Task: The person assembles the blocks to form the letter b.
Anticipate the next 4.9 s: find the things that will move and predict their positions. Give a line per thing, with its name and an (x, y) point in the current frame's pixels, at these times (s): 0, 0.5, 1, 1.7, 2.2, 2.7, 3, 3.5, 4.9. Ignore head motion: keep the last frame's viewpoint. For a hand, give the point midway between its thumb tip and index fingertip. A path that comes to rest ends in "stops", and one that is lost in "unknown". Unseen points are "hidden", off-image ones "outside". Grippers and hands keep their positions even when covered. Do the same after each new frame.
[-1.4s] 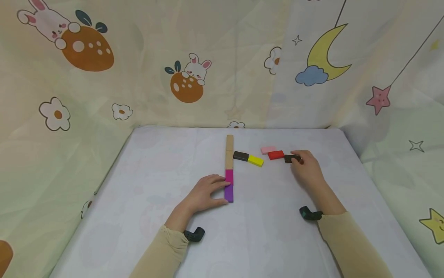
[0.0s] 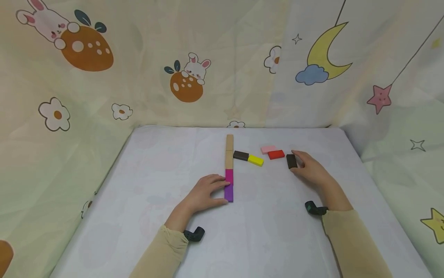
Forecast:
dark brown block: (291, 161) (290, 163) (276, 169) (267, 172) stops
right hand: (294, 160) (291, 162) (276, 170) (268, 173) (268, 173) (267, 173) (267, 174) (267, 173) (284, 157)

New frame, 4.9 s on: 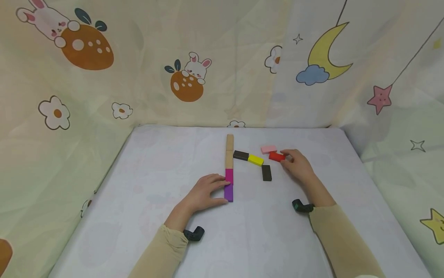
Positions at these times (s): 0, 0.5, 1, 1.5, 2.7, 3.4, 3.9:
red block: (277, 157) (277, 158) (278, 159) (278, 160) (276, 168) (266, 183) (264, 188)
right hand: (284, 157) (281, 158) (280, 158) (280, 160) (277, 170) (268, 186) (266, 191)

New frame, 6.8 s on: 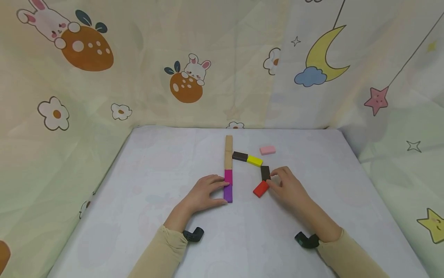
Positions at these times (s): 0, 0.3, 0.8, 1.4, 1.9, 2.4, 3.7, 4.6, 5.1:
light pink block: (267, 150) (267, 150) (267, 150) (268, 150) (271, 151) (270, 153) (264, 167) (245, 189) (243, 191)
right hand: (271, 180) (274, 163) (271, 155) (273, 151) (273, 150) (273, 153) (268, 168) (248, 190) (246, 193)

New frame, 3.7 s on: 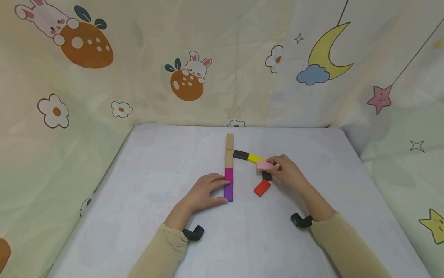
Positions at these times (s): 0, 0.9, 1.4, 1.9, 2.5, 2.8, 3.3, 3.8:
light pink block: (265, 166) (246, 188) (244, 190) stops
right hand: (269, 167) (249, 189) (247, 192) stops

